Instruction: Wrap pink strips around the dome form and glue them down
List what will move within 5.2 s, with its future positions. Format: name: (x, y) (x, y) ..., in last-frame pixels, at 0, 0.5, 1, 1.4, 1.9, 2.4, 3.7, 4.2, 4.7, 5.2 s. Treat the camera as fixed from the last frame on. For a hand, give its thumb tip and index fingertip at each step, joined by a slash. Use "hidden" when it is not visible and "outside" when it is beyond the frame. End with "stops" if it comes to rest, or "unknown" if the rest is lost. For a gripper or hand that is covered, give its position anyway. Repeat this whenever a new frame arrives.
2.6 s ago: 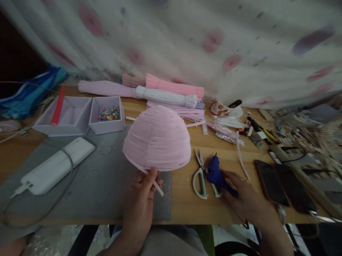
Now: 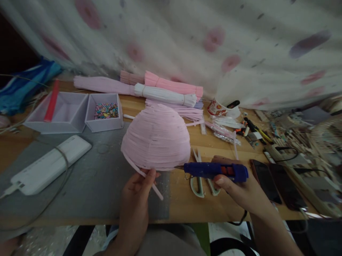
blue hot glue gun: (216, 171) (217, 175) (218, 176) (222, 177) (225, 197) (197, 192) (189, 193) (248, 176) (238, 173) (238, 173)
left hand: (155, 168)/(155, 173) (156, 167)/(155, 172) (155, 167)/(153, 171) (155, 169)/(154, 172) (158, 169)/(158, 171) (161, 168)/(161, 171) (159, 170)/(163, 174) (158, 167)/(162, 166) (158, 168)/(158, 167) (158, 169)/(157, 169)
right hand: (211, 177)/(215, 180) (217, 180)/(213, 187) (217, 180)/(214, 184) (219, 183)/(220, 188) (222, 220)/(209, 197) (185, 215)/(192, 197) (170, 213)/(190, 201) (237, 171)/(227, 168) (225, 176)/(237, 174) (164, 195)/(161, 195)

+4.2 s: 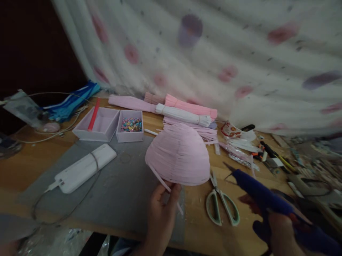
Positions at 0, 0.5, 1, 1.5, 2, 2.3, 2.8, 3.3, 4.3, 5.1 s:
blue hot glue gun: (273, 206) (258, 201) stops
thin pink strip: (167, 187) (166, 189) (165, 189) (164, 189) (174, 184) stops
left hand: (178, 183)/(179, 182) (178, 184)/(176, 183) (178, 185)/(175, 185) (177, 184)/(174, 184) (170, 188)/(173, 191) (172, 190)/(176, 190) (179, 183)/(174, 184) (182, 182)/(177, 180) (178, 181)/(172, 183) (179, 181)/(174, 182)
right hand: (260, 199)/(247, 194) (245, 203)/(259, 202) (182, 214)/(179, 213) (187, 211)/(179, 211) (198, 201)/(197, 203) (201, 192)/(199, 195) (199, 188)/(198, 193) (199, 186)/(199, 193) (199, 203)/(191, 189) (198, 203)/(192, 190)

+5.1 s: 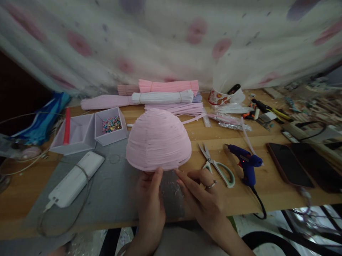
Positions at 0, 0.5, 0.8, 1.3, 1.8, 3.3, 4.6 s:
right hand: (182, 181)/(175, 171) (184, 180)/(177, 170) (184, 180)/(176, 169) (190, 168)/(195, 163) (180, 169)/(180, 168) (174, 169)/(176, 171) (173, 171)/(176, 169)

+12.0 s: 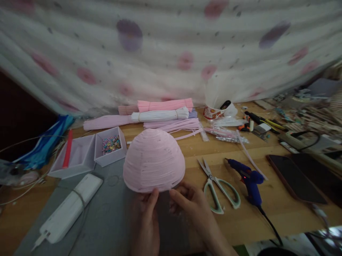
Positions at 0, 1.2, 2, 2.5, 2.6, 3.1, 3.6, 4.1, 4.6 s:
pink strip-wrapped dome: (154, 161) (167, 161) (165, 159) (166, 158) (166, 158) (167, 159) stops
left hand: (157, 184)/(154, 184) (168, 186)/(167, 187) (143, 197)/(152, 196) (87, 219)/(83, 205) (96, 219)/(91, 211) (146, 190)/(151, 188) (157, 184)/(153, 183) (159, 184)/(155, 186) (159, 186)/(154, 185)
right hand: (168, 188)/(170, 189) (186, 183)/(188, 194) (181, 183)/(184, 189) (182, 180)/(185, 189) (182, 180)/(185, 189) (184, 180)/(188, 191) (187, 182)/(190, 192) (189, 183)/(190, 191) (185, 187)/(188, 192)

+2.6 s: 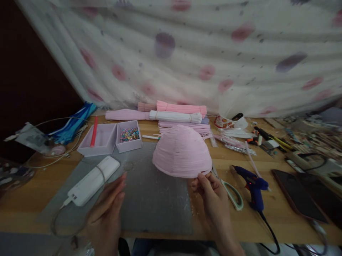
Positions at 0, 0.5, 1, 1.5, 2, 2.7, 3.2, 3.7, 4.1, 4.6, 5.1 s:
left hand: (123, 189)/(121, 182) (164, 175)/(165, 176) (172, 173)/(167, 173) (174, 174)/(168, 176) (174, 176)/(167, 175) (176, 179)/(166, 177) (179, 181)/(166, 174) (179, 181)/(168, 173) (184, 182)/(178, 180) (182, 182)/(178, 187) (181, 183)/(176, 191)
right hand: (196, 172)/(197, 181) (198, 173)/(198, 184) (200, 175)/(200, 185) (202, 176)/(200, 184) (199, 178)/(199, 185) (195, 182)/(196, 177) (193, 185)/(194, 181) (196, 183)/(195, 189) (194, 181)/(192, 189) (190, 182)/(190, 191) (191, 182)/(189, 193)

